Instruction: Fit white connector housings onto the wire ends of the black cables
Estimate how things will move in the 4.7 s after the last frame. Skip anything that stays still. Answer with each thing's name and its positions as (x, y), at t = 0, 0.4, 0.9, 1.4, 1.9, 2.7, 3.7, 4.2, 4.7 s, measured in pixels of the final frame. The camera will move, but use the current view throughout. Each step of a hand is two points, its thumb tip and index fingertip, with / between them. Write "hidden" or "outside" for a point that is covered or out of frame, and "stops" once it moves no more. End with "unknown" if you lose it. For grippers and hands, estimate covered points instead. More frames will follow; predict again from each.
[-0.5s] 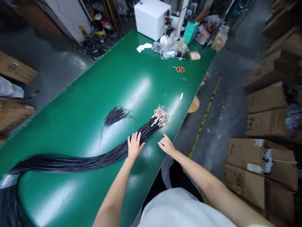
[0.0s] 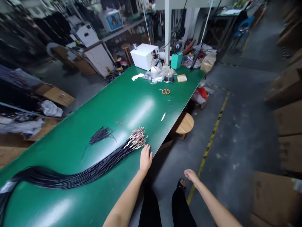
round wooden stool: (185, 124) (185, 124) (187, 127) (199, 149) (188, 175) (162, 197) hidden hidden (152, 172)
left hand: (151, 151)/(150, 146) (153, 150)/(152, 144) (152, 151)/(152, 144) (155, 149)/(154, 142) (147, 168)/(146, 161) (113, 194)/(111, 187) (137, 154)/(142, 153) (138, 158)/(142, 155) unknown
right hand: (181, 166)/(181, 167) (185, 132)/(184, 133) (188, 132)/(188, 133) (200, 154)/(198, 155) (196, 183)/(195, 183) (164, 179)/(165, 180) (154, 74)/(153, 74) unknown

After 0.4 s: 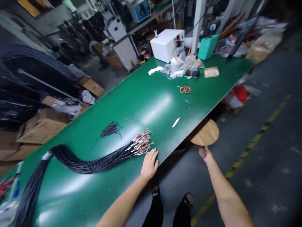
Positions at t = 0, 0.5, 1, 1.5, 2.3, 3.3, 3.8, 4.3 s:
round wooden stool: (205, 133) (206, 138) (219, 173) (196, 200) (159, 214) hidden hidden (149, 188)
left hand: (156, 160)/(157, 152) (155, 161)/(157, 152) (159, 159)/(159, 150) (146, 180)/(147, 171) (110, 194)/(110, 185) (138, 160)/(144, 160) (139, 164)/(144, 162) unknown
right hand: (203, 144)/(201, 145) (207, 144)/(206, 145) (219, 180)/(216, 179) (206, 215)/(205, 213) (165, 194)/(166, 195) (173, 67)/(172, 67) unknown

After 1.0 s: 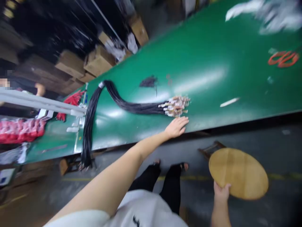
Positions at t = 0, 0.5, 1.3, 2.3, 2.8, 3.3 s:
round wooden stool: (238, 173) (196, 174) (162, 162) hidden hidden (167, 144)
left hand: (184, 128)/(188, 122) (166, 137)/(168, 131) (136, 131)/(137, 125) (165, 120)/(169, 122) (164, 123)/(168, 124) unknown
right hand: (232, 178)/(227, 174) (198, 186)/(197, 184) (173, 155)/(173, 156) outside/(288, 2) unknown

